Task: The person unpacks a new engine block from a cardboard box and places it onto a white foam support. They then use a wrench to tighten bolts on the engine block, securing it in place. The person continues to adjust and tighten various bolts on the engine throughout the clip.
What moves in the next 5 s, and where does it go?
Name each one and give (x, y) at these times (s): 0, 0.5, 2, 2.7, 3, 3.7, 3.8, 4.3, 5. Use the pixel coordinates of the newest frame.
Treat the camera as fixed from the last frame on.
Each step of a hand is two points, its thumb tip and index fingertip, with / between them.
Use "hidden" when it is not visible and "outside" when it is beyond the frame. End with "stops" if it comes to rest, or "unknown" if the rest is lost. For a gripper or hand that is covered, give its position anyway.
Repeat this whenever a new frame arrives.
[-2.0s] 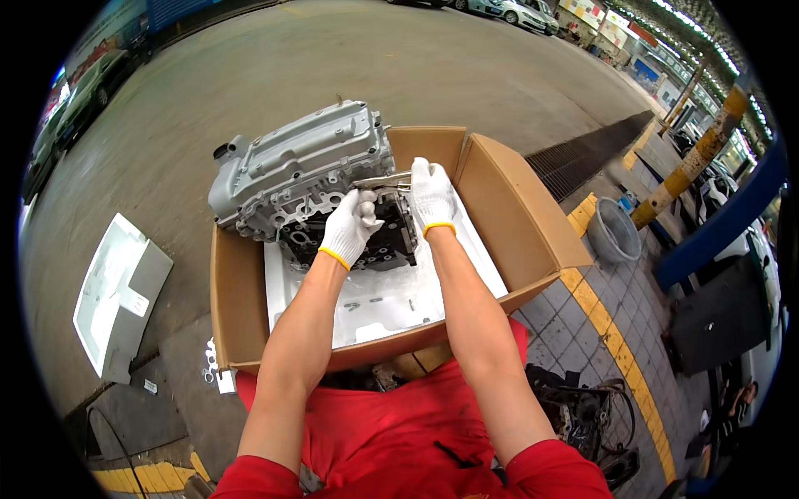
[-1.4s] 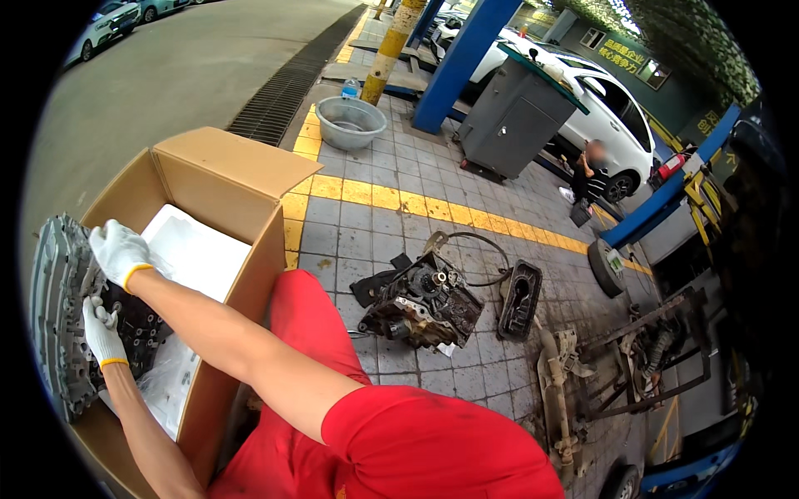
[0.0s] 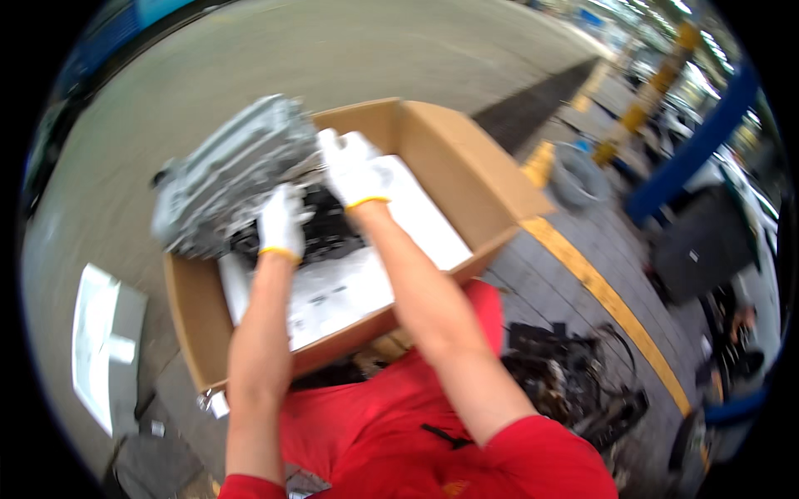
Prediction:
silver locking pliers: (310, 167) (327, 168) hidden hidden hidden (313, 164) (302, 167) (288, 165) (298, 162)
left hand: (288, 187)/(297, 189) (294, 182)/(307, 189) (270, 181)/(273, 180) (275, 181)/(279, 188) (277, 180)/(281, 188) (274, 188)/(291, 193) (264, 188)/(289, 193) (281, 188)/(296, 191) (286, 186)/(297, 192)
right hand: (327, 136)/(342, 152) (343, 134)/(355, 152) (285, 129)/(305, 130) (317, 133)/(330, 138) (310, 131)/(327, 138) (322, 133)/(343, 142) (312, 127)/(337, 136) (277, 129)/(316, 125) (304, 125)/(326, 126)

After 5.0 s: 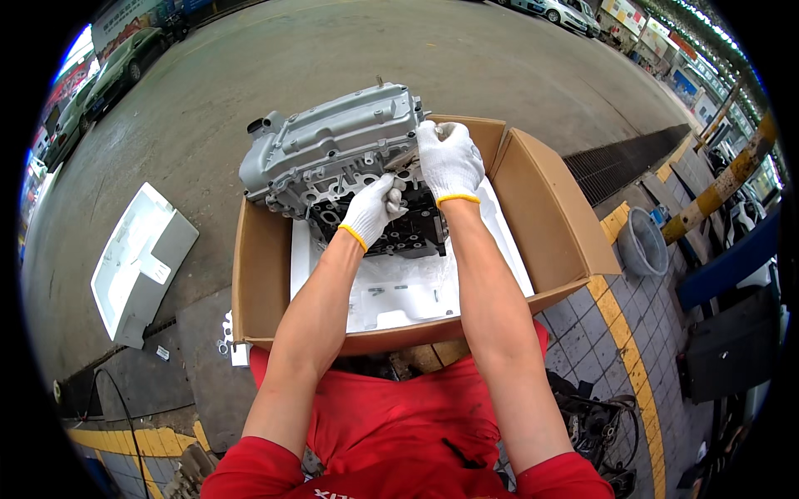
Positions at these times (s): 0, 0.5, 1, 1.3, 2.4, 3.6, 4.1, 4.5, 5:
silver locking pliers: (409, 157) (428, 171) (434, 179) (419, 163) (419, 157) (438, 166) (423, 159) (439, 166) (438, 173)
left hand: (389, 175)/(399, 184) (390, 172)/(406, 179) (394, 171)/(406, 183) (393, 173)/(404, 186) (406, 181)/(406, 189) (403, 176)/(414, 185) stops
right hand: (429, 124)/(445, 132) (462, 150)/(455, 160) (471, 164)/(457, 171) (443, 132)/(454, 148) (426, 121)/(447, 134) (461, 138)/(460, 154) (436, 122)/(448, 139) (464, 140)/(458, 161) (474, 156)/(460, 170)

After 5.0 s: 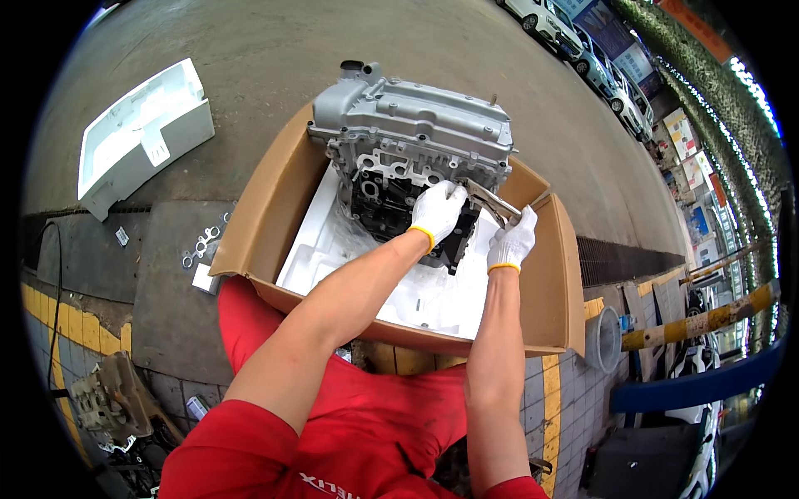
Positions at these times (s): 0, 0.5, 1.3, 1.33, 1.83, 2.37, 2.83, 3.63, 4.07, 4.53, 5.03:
silver locking pliers: (494, 205) (500, 201) (499, 197) (497, 193) (495, 202) (486, 205) (482, 203) (496, 201) (506, 200) stops
left hand: (465, 189)/(458, 202) (466, 188)/(458, 197) (462, 184)/(465, 202) (461, 183)/(465, 202) (464, 183)/(463, 202) (463, 186)/(463, 200) (473, 196)/(465, 201) (498, 185)/(494, 198) (500, 186)/(500, 196) (492, 190)/(497, 197) (499, 195)/(503, 201)
right hand: (531, 208)/(512, 212) (533, 199)/(515, 209) (534, 190)/(517, 203) (534, 181)/(518, 197) (533, 204)/(517, 212) (520, 207)/(501, 210) (515, 207)/(496, 208) (533, 203)/(511, 199) (543, 197)/(515, 204) (557, 176)/(530, 180) (547, 181)/(518, 191)

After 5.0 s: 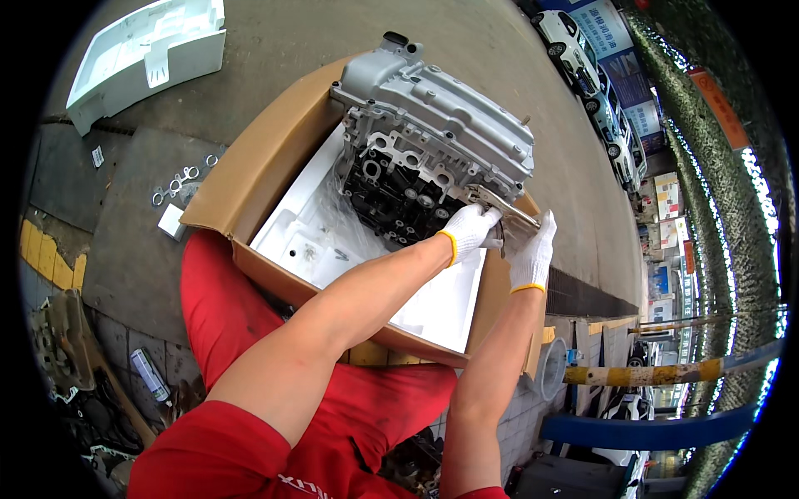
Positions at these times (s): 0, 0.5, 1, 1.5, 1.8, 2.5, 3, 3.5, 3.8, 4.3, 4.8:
silver locking pliers: (506, 212) (505, 209) (505, 208) (501, 204) (502, 203) (503, 192) (498, 208) (494, 197) (494, 201) (490, 191) (491, 190)
left hand: (499, 210)/(500, 216) (494, 204)/(495, 209) (494, 203)/(498, 206) (491, 197)/(497, 206) (492, 199)/(497, 207) (481, 199)/(477, 202) (460, 188)/(465, 199) (461, 186)/(462, 199) (465, 189)/(464, 200) (466, 190)/(464, 202) (461, 194)/(458, 205)
right hand: (550, 211)/(518, 211) (546, 204)/(508, 212) (542, 207)/(509, 214) (543, 189)/(523, 198) (541, 190)/(509, 211) (537, 171)/(529, 190) (538, 203)/(527, 205) (538, 184)/(528, 194) (539, 195)/(529, 202) (533, 177)/(528, 186) (531, 171)/(527, 186)

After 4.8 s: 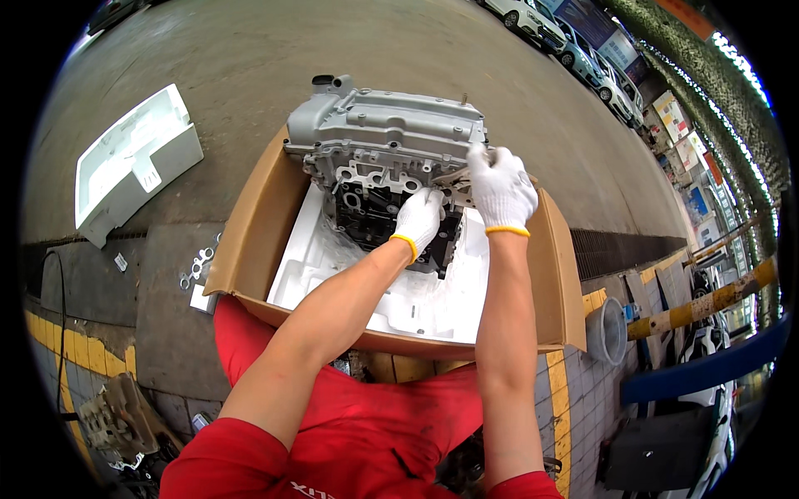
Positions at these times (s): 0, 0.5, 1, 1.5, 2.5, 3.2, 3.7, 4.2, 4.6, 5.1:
silver locking pliers: (461, 180) (468, 187) (471, 191) (475, 194) (472, 194) (473, 199) (482, 198) (489, 197) (472, 177) (472, 178)
left hand: (438, 193)/(442, 205) (439, 193)/(438, 202) (438, 193)/(435, 202) (441, 193)/(436, 202) (440, 193)/(434, 197) (440, 187)/(447, 201) (461, 207)/(461, 211) (456, 191)/(456, 206) (445, 185)/(444, 199) (446, 185)/(443, 199)
right hand: (482, 146)/(492, 162) (499, 164)/(501, 177) (506, 175)/(504, 186) (509, 178)/(505, 188) (511, 178)/(506, 187) (513, 187)/(503, 198) (518, 203)/(523, 197) (527, 187)/(521, 189) (492, 147)/(501, 163) (495, 149)/(500, 165)

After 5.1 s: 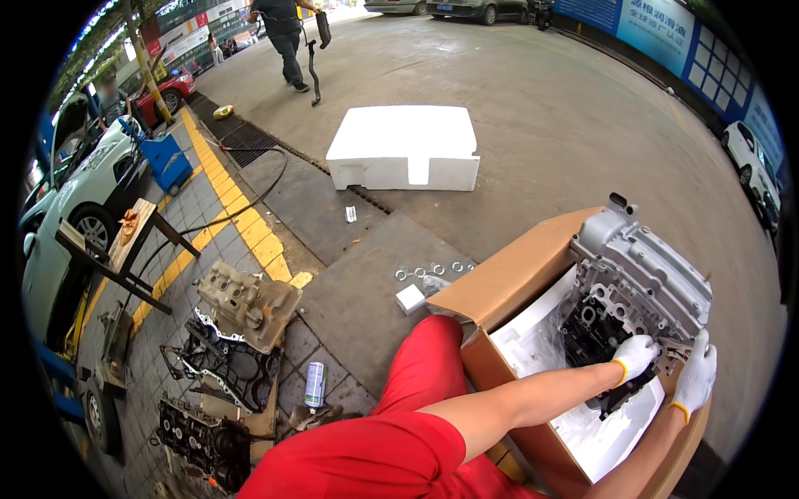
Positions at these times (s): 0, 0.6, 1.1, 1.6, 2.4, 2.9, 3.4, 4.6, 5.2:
silver locking pliers: (678, 348) (678, 350) (678, 351) (677, 351) (670, 364) stops
left hand: (658, 344)/(649, 354) (657, 348)/(648, 355) (658, 348)/(648, 353) (657, 347)/(648, 351) (686, 332)/(679, 330) unknown
right hand: (707, 331)/(701, 347) (706, 333)/(702, 349) (706, 332)/(702, 348) (707, 337)/(695, 358) (700, 367)/(681, 377) (698, 367)/(675, 380) stops

